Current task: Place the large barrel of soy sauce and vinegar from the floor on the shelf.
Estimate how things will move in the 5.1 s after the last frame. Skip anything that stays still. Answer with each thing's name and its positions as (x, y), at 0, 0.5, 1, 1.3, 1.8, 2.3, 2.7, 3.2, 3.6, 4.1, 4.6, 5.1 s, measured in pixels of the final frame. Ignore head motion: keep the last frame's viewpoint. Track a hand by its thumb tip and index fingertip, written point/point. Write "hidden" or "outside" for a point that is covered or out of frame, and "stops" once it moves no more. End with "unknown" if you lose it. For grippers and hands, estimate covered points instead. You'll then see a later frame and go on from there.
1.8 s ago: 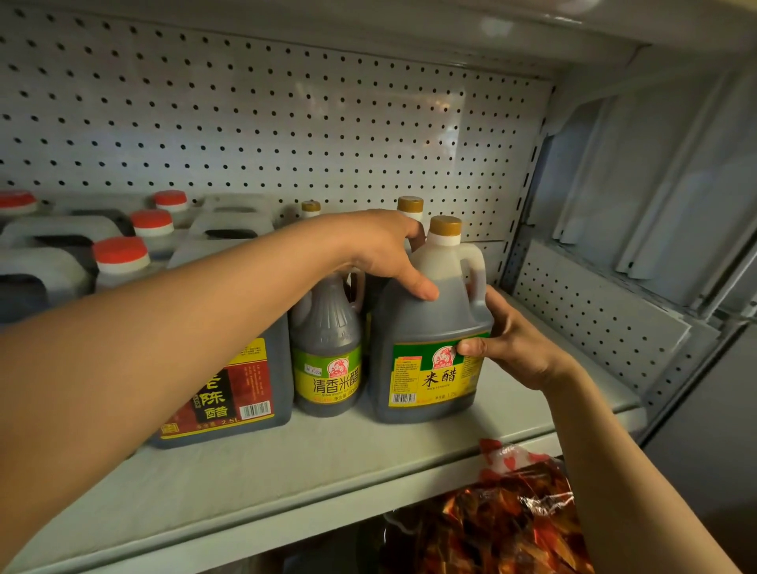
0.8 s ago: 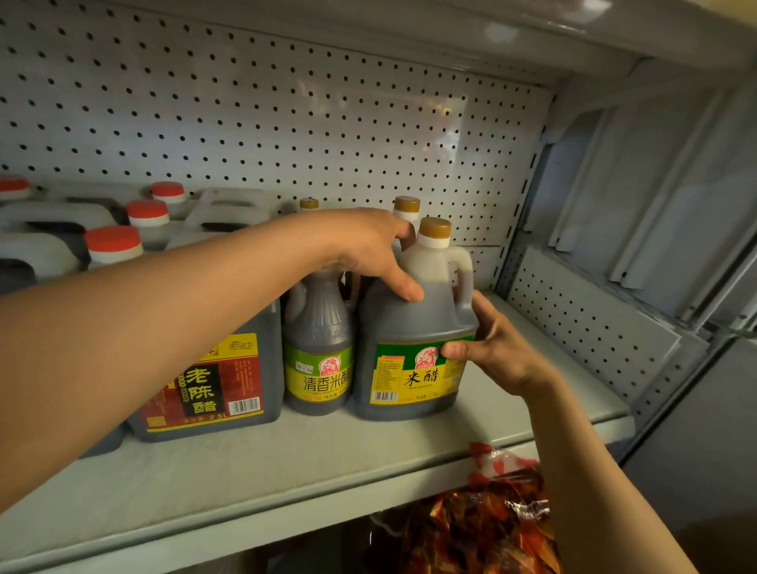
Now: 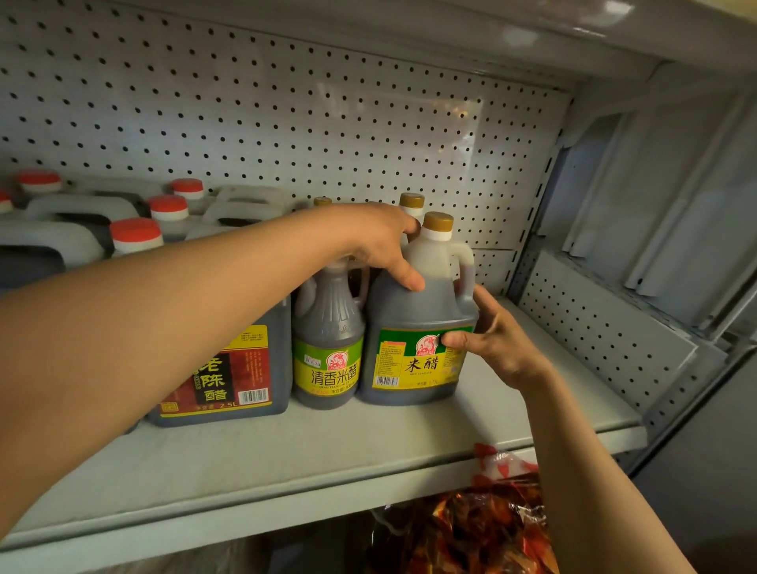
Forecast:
left hand: (425, 285)/(418, 239) (426, 298)/(414, 239) (423, 300)/(402, 247) (405, 297)/(387, 227) (117, 257)/(109, 130) outside unknown
right hand: (439, 339)/(440, 291) (434, 360)/(440, 295) (431, 360)/(438, 297) (455, 352)/(466, 278) (328, 288)/(365, 199) outside unknown

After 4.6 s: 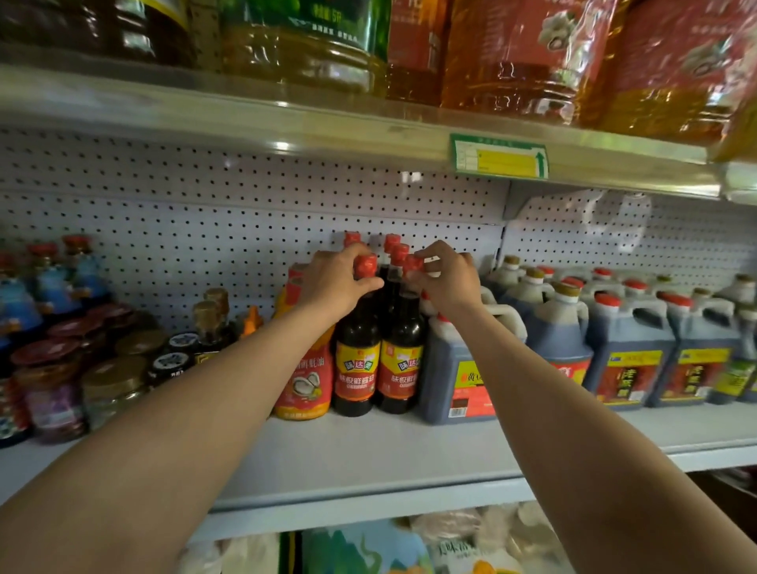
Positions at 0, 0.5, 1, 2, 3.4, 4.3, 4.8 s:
oyster sauce bottle with blue label and red cap: (5, 376) (5, 376) (5, 376) (5, 376) (5, 376) outside outside
left hand: (384, 281)/(370, 254) (284, 277)/(266, 258) (225, 318)/(215, 300) (89, 339)/(68, 324) (46, 421)/(14, 457) (9, 422)/outside (7, 418)/outside
right hand: (410, 272)/(419, 257) (382, 255)/(394, 245) (292, 287)/(309, 270) (190, 339)/(213, 337) (131, 414)/(177, 428) (25, 417)/(42, 430) (46, 409)/(63, 418)

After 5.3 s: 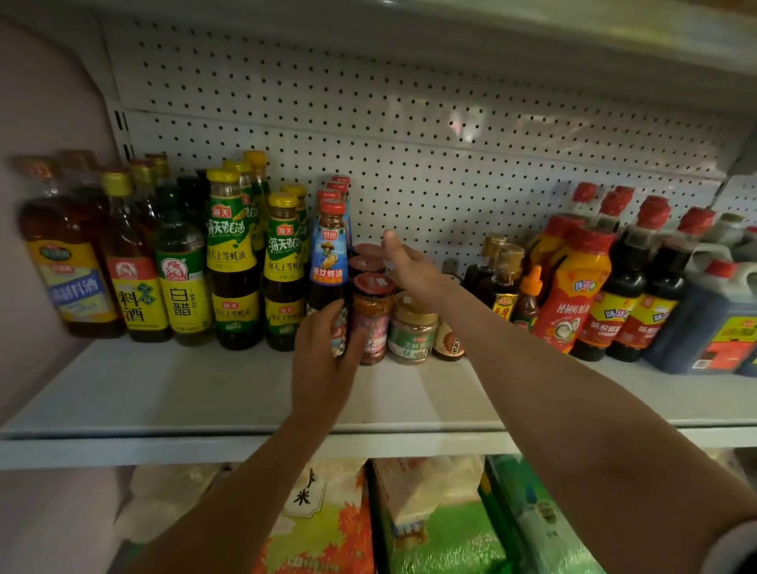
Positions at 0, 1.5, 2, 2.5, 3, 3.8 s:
left hand: (360, 329)/(340, 305) (375, 341)/(365, 308) (377, 347)/(363, 309) (376, 345)/(361, 308) (377, 349)/(362, 310) (329, 334)/(311, 308)
right hand: (386, 232)/(372, 249) (363, 221)/(345, 262) (368, 220)/(365, 253) (373, 217)/(353, 257) (401, 203)/(380, 245) (405, 240)/(395, 260)

